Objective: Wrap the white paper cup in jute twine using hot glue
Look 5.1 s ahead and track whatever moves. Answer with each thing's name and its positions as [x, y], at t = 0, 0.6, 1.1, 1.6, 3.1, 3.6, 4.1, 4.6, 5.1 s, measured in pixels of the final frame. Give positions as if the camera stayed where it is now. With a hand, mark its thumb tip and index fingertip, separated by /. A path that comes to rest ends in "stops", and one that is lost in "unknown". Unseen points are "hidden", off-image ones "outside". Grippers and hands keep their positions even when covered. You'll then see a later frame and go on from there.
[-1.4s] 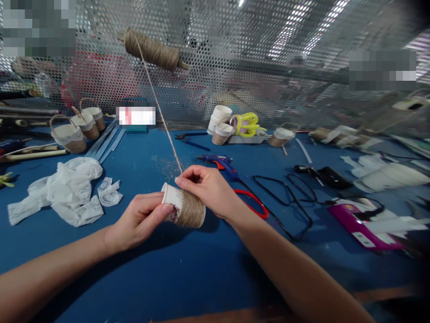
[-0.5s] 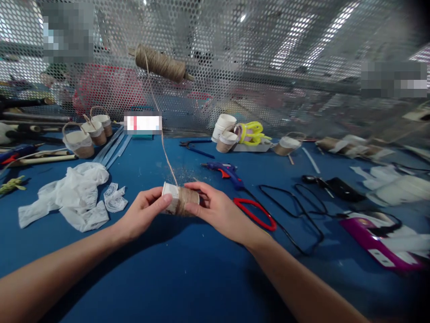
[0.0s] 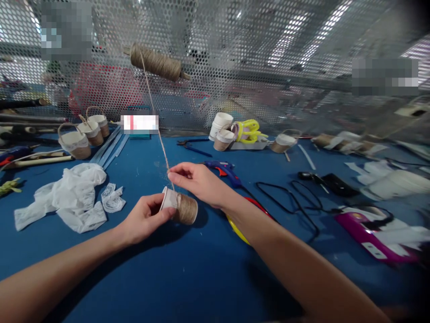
white paper cup wrapped in twine: [180, 207] [182, 213] [181, 212] [182, 213] [177, 210] [180, 214] [185, 224] [207, 271] [177, 207]
strand of jute twine: [157, 121] [167, 119] [164, 120] [164, 121] [161, 120] [158, 128] [159, 131] [167, 148] [164, 139]
left hand: [177, 209]/[179, 211] [178, 211]/[182, 214] [175, 209]/[180, 212] [175, 209]/[180, 213] [174, 208]/[174, 207] [178, 216]/[182, 214] [183, 224]/[185, 224] [198, 275]/[202, 272] [175, 207]/[177, 205]
right hand: [169, 176]/[167, 177] [180, 184]/[184, 187] [180, 190]/[183, 188] [181, 188]/[185, 189] [177, 188]/[183, 194] [164, 162]/[164, 168] [161, 128]/[150, 128] [188, 241]/[183, 249] [185, 172]/[179, 168]

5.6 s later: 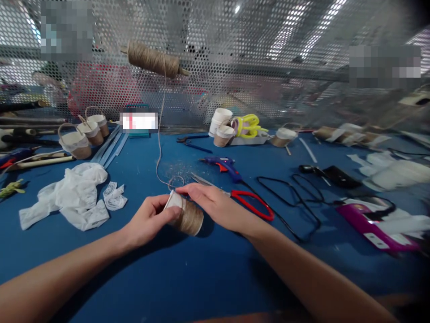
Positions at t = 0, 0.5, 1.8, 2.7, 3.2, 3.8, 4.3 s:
white paper cup wrapped in twine: [185, 214] [184, 223] [177, 212] [175, 205] stops
blue hot glue gun: [224, 167] [224, 167] [222, 165] [224, 204] [221, 213] [222, 209] [222, 209]
left hand: [181, 207]/[184, 213] [179, 204]/[184, 220] [174, 197]/[173, 214] [171, 191]/[173, 208] [172, 189]/[178, 203] [172, 190]/[177, 204] [172, 191]/[173, 209]
right hand: [186, 189]/[175, 195] [186, 174]/[173, 187] [223, 168]/[226, 166] [212, 217]/[228, 228] [211, 223]/[218, 226] [213, 219]/[221, 224] [212, 219]/[223, 227]

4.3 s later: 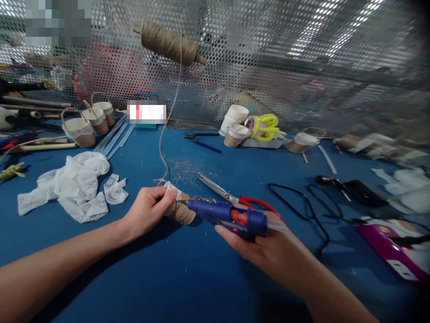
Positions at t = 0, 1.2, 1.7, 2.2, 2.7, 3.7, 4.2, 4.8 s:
blue hot glue gun: [232, 217] [231, 213] [231, 214] [230, 208] [230, 220] [224, 201] [228, 202] [230, 216]
left hand: [177, 190]/[176, 209] [176, 192]/[175, 210] [176, 191]/[177, 208] [176, 192]/[168, 212] [175, 191]/[175, 209] [176, 193]/[163, 213] [175, 194]/[162, 212] [175, 193]/[169, 212]
right hand: [220, 227]/[232, 238] [219, 225]/[236, 240] [218, 227]/[234, 243] [220, 219]/[227, 232] [219, 235]/[226, 238] [214, 211]/[228, 225] [215, 211]/[229, 225] [220, 228]/[236, 247]

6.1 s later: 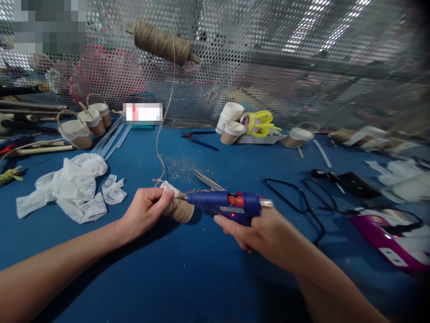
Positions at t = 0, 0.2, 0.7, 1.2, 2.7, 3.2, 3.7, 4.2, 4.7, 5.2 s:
white paper cup wrapped in twine: [177, 205] [177, 205] [177, 205] [176, 202] [183, 214] [186, 214] stops
blue hot glue gun: [226, 205] [224, 201] [220, 195] [230, 161] [227, 166] stops
strand of jute twine: [161, 126] [161, 126] [161, 126] [161, 126] [168, 124] [165, 125] [169, 124] [173, 125] [169, 125] [169, 126]
left hand: [172, 192]/[165, 211] [171, 193]/[162, 211] [172, 194]/[161, 212] [170, 192]/[160, 211] [178, 190]/[174, 211] [177, 196]/[176, 215] [175, 203]/[167, 222] [173, 205]/[164, 225] stops
right hand: [217, 219]/[234, 232] [213, 212]/[230, 225] [209, 207]/[223, 218] [224, 168]/[228, 170] [188, 180]/[195, 184] [186, 181]/[194, 187] [183, 185]/[189, 192] stops

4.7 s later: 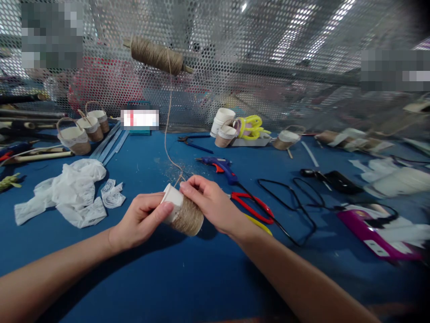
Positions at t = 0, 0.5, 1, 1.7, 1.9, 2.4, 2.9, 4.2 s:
white paper cup wrapped in twine: [183, 212] [184, 213] [170, 195] [178, 187] [178, 186] [173, 191] [170, 197] [175, 201]
strand of jute twine: [166, 130] [166, 131] [160, 122] stops
left hand: [170, 203]/[162, 224] [171, 205]/[164, 226] [162, 176]/[169, 190] [158, 178]/[154, 181] [156, 173]/[156, 173] [150, 167]/[150, 180] [164, 179]/[172, 181] [166, 185]/[171, 186]
right hand: [179, 184]/[185, 195] [179, 185]/[185, 196] [176, 188]/[175, 183] [191, 179]/[182, 181] [190, 182]/[185, 180] [183, 202]/[183, 181] [182, 207]/[178, 189] [222, 164]/[221, 161]

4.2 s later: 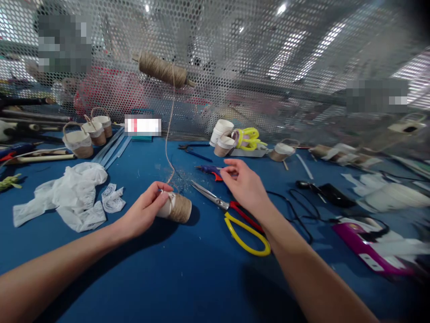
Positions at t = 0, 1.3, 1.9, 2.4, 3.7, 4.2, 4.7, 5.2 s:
blue hot glue gun: [215, 172] [215, 209] [213, 211] [213, 209] [219, 204] [219, 206] [219, 208] [219, 210]
left hand: [167, 192]/[171, 192] [170, 192]/[174, 191] [169, 192]/[172, 192] [169, 193]/[172, 193] [169, 202]/[173, 197] stops
right hand: [221, 173]/[220, 170] [209, 222]/[208, 223] [213, 218]/[207, 223] [214, 215]/[208, 222] [219, 217]/[211, 223] unknown

